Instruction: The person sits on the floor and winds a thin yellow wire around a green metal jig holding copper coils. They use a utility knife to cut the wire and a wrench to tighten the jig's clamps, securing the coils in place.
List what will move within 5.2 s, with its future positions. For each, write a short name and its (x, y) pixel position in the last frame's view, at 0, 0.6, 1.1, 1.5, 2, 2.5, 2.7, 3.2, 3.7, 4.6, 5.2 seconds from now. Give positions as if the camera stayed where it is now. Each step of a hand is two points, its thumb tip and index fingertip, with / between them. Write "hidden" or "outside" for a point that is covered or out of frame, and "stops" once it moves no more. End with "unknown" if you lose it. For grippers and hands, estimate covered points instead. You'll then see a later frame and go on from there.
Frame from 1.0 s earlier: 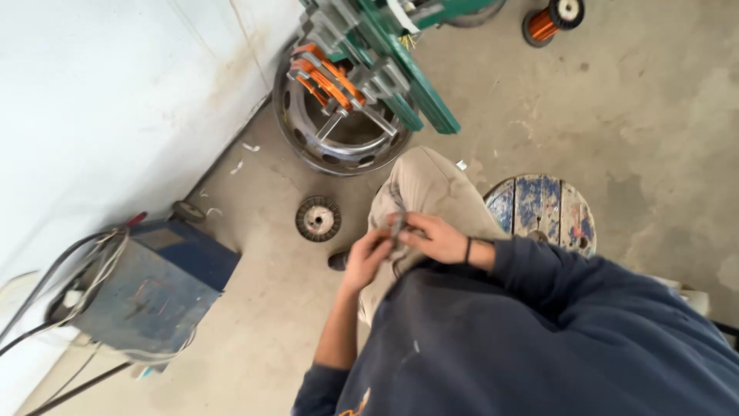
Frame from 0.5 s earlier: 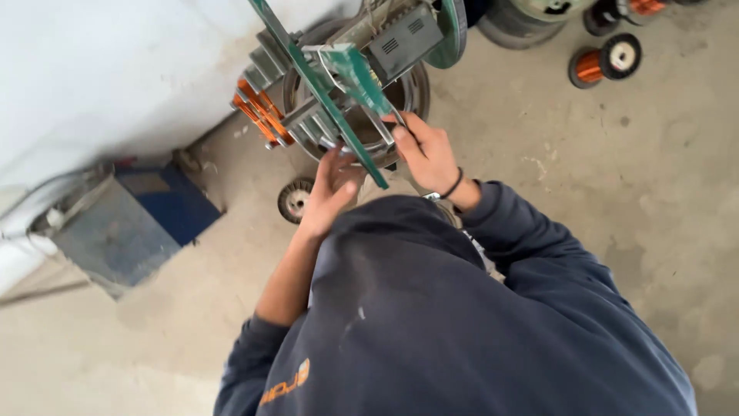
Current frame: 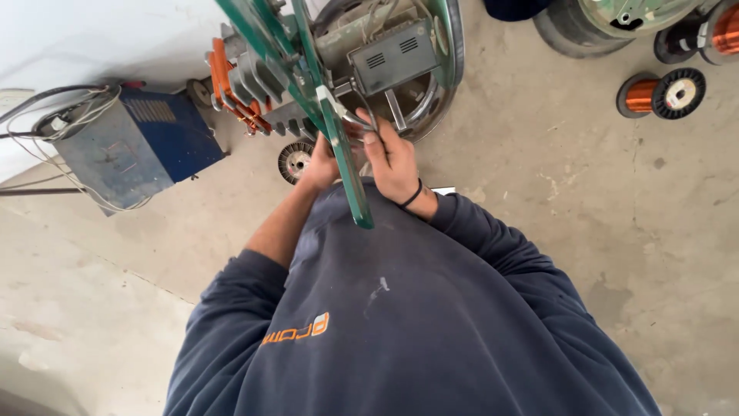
metal ring wrench: (373, 122) (375, 130) (355, 127) (352, 127) (341, 115) (333, 132) (336, 125) (328, 136) hidden hidden hidden
green metal winding jig: (303, 92) (305, 111) (307, 105) (307, 107) (259, 93) (261, 97) (261, 94) (297, 103) (297, 99) (310, 126) (349, 103)
bunch of copper coils: (231, 90) (231, 90) (231, 90) (231, 90) (231, 90) (231, 90) (231, 90) (231, 90) (255, 123) (240, 118) (261, 122)
left hand: (356, 155)/(348, 124) (344, 138)/(345, 127) (343, 137)/(343, 130) (346, 124)/(331, 101) (327, 123)/(331, 122) (323, 148)/(320, 135) (315, 134)/(320, 128) (351, 161)/(349, 152) (319, 165)/(330, 164) (346, 170)/(342, 170) (251, 127)/(261, 103)
right hand: (368, 136)/(362, 112) (375, 142)/(367, 117) (364, 146)/(354, 121) (362, 142)/(347, 127) (345, 141)/(338, 114) (346, 140)/(331, 138) (351, 131)/(332, 141) (341, 144)/(327, 140) (357, 132)/(351, 113) (364, 143)/(366, 153) (381, 157)/(379, 162)

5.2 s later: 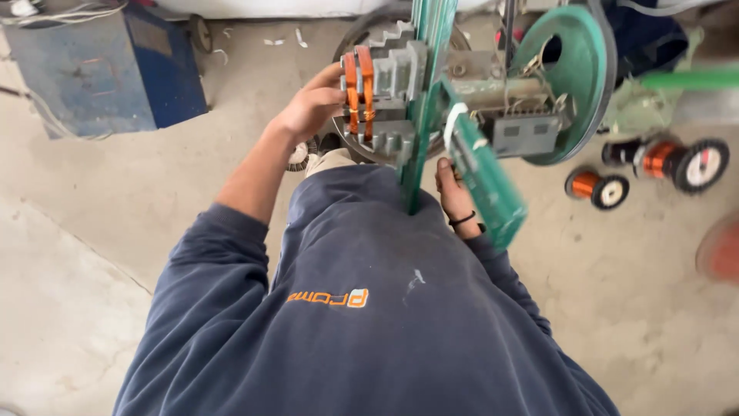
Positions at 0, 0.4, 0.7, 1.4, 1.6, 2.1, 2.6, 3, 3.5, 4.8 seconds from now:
metal ring wrench: hidden (447, 182) (440, 192) (423, 216) (425, 218) (389, 225) (348, 177) (355, 174) (353, 172) (387, 128)
green metal winding jig: (425, 98) (440, 90) (437, 97) (448, 109) stops
bunch of copper coils: (359, 92) (356, 75) (350, 59) (349, 68) (347, 65) (356, 65) (375, 65) (367, 52) (371, 50) (386, 62)
left hand: (344, 93)/(357, 72) (356, 78)/(368, 66) (351, 73)/(361, 59) (319, 32)/(338, 25) (317, 32)/(334, 25) (324, 27)/(335, 31) (343, 26)/(349, 25) (345, 42)/(355, 38) (357, 59)/(366, 52) (360, 54)/(373, 47)
right hand: (443, 161)/(439, 165) (432, 191)/(429, 198) (419, 191)/(422, 200) (411, 208)/(419, 227) (412, 208)/(421, 227) (383, 216)/(393, 214) (352, 180)/(352, 171) (361, 178)/(362, 169) (358, 176)/(361, 168) (382, 135)/(389, 124)

